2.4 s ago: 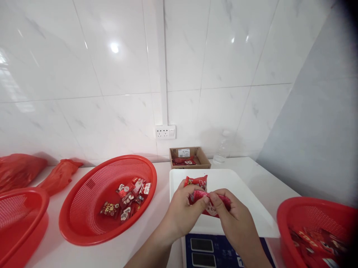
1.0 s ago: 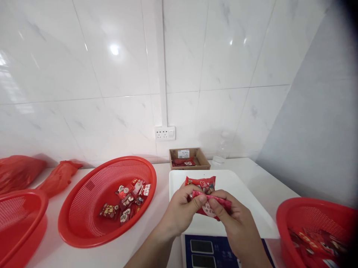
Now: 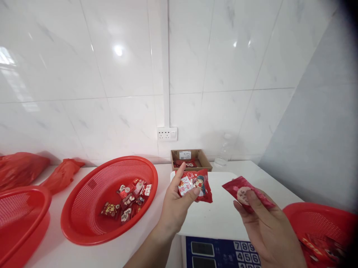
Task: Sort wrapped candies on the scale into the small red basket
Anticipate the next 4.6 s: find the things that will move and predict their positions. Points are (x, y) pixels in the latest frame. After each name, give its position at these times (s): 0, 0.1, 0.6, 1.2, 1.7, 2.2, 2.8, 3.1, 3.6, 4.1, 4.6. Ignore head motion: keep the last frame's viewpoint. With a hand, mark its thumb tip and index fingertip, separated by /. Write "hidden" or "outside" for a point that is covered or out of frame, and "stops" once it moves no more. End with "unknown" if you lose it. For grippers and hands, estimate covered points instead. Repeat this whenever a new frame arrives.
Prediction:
pink candy packet: (248, 194) (251, 196) (255, 200) (249, 194) (253, 195) (255, 195) (259, 196) (240, 191) (231, 192) (224, 203) hidden
red candy packet with cartoon couple: (194, 185) (195, 186) (197, 188) (199, 188) (200, 190) (201, 191) (202, 191) (202, 190) (203, 191) (205, 194) (210, 194)
left hand: (198, 188)/(182, 164) (199, 189)/(184, 165) (203, 191)/(188, 166) (208, 197)/(186, 165) (209, 199)/(187, 166) (210, 201)/(188, 166) (210, 201)/(188, 166) (209, 200)/(186, 165) (211, 201)/(188, 166) (212, 204)/(189, 166) (209, 195)/(188, 167)
right hand: (246, 189)/(246, 191) (249, 190)/(249, 192) (253, 192)/(251, 194) (244, 189)/(245, 190) (246, 190)/(250, 192) (250, 190)/(253, 189) (252, 190)/(253, 188) (235, 185)/(239, 179) (225, 186)/(236, 176) (226, 187)/(224, 178) (220, 190)/(216, 192)

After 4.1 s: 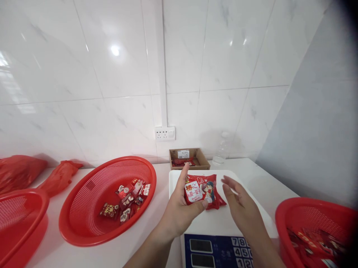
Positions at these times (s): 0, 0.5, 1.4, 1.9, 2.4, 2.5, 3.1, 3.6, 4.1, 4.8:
red candy packet with cartoon couple: (201, 191) (207, 192) (208, 192) (208, 193) (211, 192) (210, 192) (215, 195) (215, 194) (212, 196) (210, 195)
left hand: (209, 201)/(186, 164) (206, 192)/(185, 165) (202, 188)/(204, 189) (203, 190)/(202, 193) (200, 187)/(200, 205) (201, 187)/(201, 205) (207, 196)/(208, 208) (208, 197)/(213, 212) (211, 201)/(214, 211) (214, 208)/(216, 203)
right hand: (223, 184)/(221, 176) (217, 187)/(213, 190) (214, 190)/(211, 193) (210, 194)/(209, 205) (222, 196)/(214, 204) (220, 197)/(213, 209) (213, 196)/(219, 218) (215, 195)/(218, 218) (209, 202)/(209, 220) (213, 202)/(218, 223)

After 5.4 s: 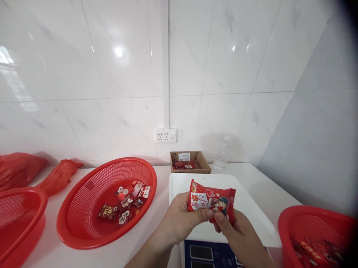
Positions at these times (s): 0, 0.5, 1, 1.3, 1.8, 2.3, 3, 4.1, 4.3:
red candy packet with cartoon couple: (212, 201) (208, 197) (207, 198) (214, 203) (206, 205) (205, 204) (210, 203) (218, 204) (215, 202)
left hand: (218, 211)/(223, 207) (212, 202)/(213, 204) (212, 206)/(216, 204) (216, 212)/(220, 197) (210, 204)/(210, 196) (207, 199)/(195, 194) (203, 195)/(203, 193) (208, 200)/(214, 203) (208, 198)/(212, 205)
right hand: (214, 209)/(220, 230) (216, 205)/(215, 223) (211, 208)/(210, 219) (216, 205)/(213, 213) (210, 208)/(201, 203) (211, 205)/(208, 213) (212, 205)/(208, 210) (228, 201)/(217, 203) (219, 203)/(217, 218)

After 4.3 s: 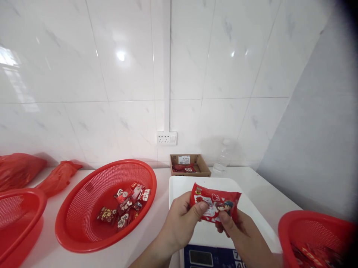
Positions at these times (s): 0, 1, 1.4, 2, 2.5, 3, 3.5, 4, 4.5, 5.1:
red candy packet with cartoon couple: (215, 205) (219, 201) (213, 203) (214, 201) (216, 202) (215, 201) (218, 201) (218, 201) (218, 201) (222, 201)
left hand: (208, 201)/(213, 208) (211, 211)/(213, 225) (215, 214)/(220, 222) (211, 205)/(213, 208) (212, 207)/(214, 206) (205, 197)/(206, 204) (207, 201)/(205, 207) (205, 198)/(202, 207) (206, 198)/(201, 207) (203, 196)/(198, 207)
right hand: (219, 206)/(218, 222) (220, 208)/(218, 226) (221, 209)/(217, 226) (219, 204)/(219, 225) (222, 203)/(219, 221) (219, 203)/(219, 223) (222, 202)/(221, 223) (222, 203)/(220, 222) (223, 204)/(221, 223) (226, 203)/(223, 220)

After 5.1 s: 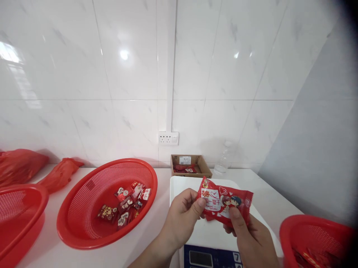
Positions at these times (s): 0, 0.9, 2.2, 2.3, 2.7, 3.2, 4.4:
red candy packet with cartoon couple: (224, 203) (220, 203) (215, 215) (213, 212) (214, 210) (221, 210) (222, 213)
left hand: (205, 197)/(200, 207) (211, 207)/(213, 211) (213, 207)/(206, 205) (211, 204)/(204, 203) (210, 204)/(205, 200) (222, 216)/(221, 202) (220, 221)/(228, 229)
right hand: (229, 204)/(225, 222) (227, 205)/(224, 227) (221, 206)/(212, 203) (221, 206)/(211, 201) (216, 207)/(210, 208) (222, 209)/(214, 206) (221, 219)/(215, 233)

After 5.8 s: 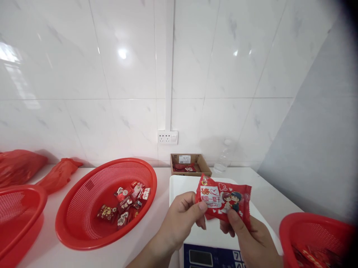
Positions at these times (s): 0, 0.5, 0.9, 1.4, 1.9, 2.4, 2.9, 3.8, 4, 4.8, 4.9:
red candy packet with cartoon couple: (224, 200) (218, 202) (221, 204) (219, 206) (212, 207) (220, 209) (219, 209) (221, 208) (213, 207) (217, 202) (220, 202)
left hand: (206, 201)/(204, 213) (211, 204)/(217, 209) (216, 209)/(218, 211) (219, 213)/(218, 207) (211, 206)/(212, 197) (220, 216)/(219, 201) (219, 215)/(211, 201) (220, 217)/(212, 200) (213, 207)/(207, 198) (214, 208)/(202, 194) (216, 211)/(201, 192)
right hand: (226, 208)/(223, 229) (222, 208)/(218, 221) (222, 207)/(220, 223) (222, 207)/(222, 225) (217, 209)/(213, 210) (220, 208)/(215, 204) (221, 208)/(213, 202) (220, 207)/(216, 200) (218, 207)/(212, 197) (216, 208)/(216, 195) (217, 208)/(216, 195)

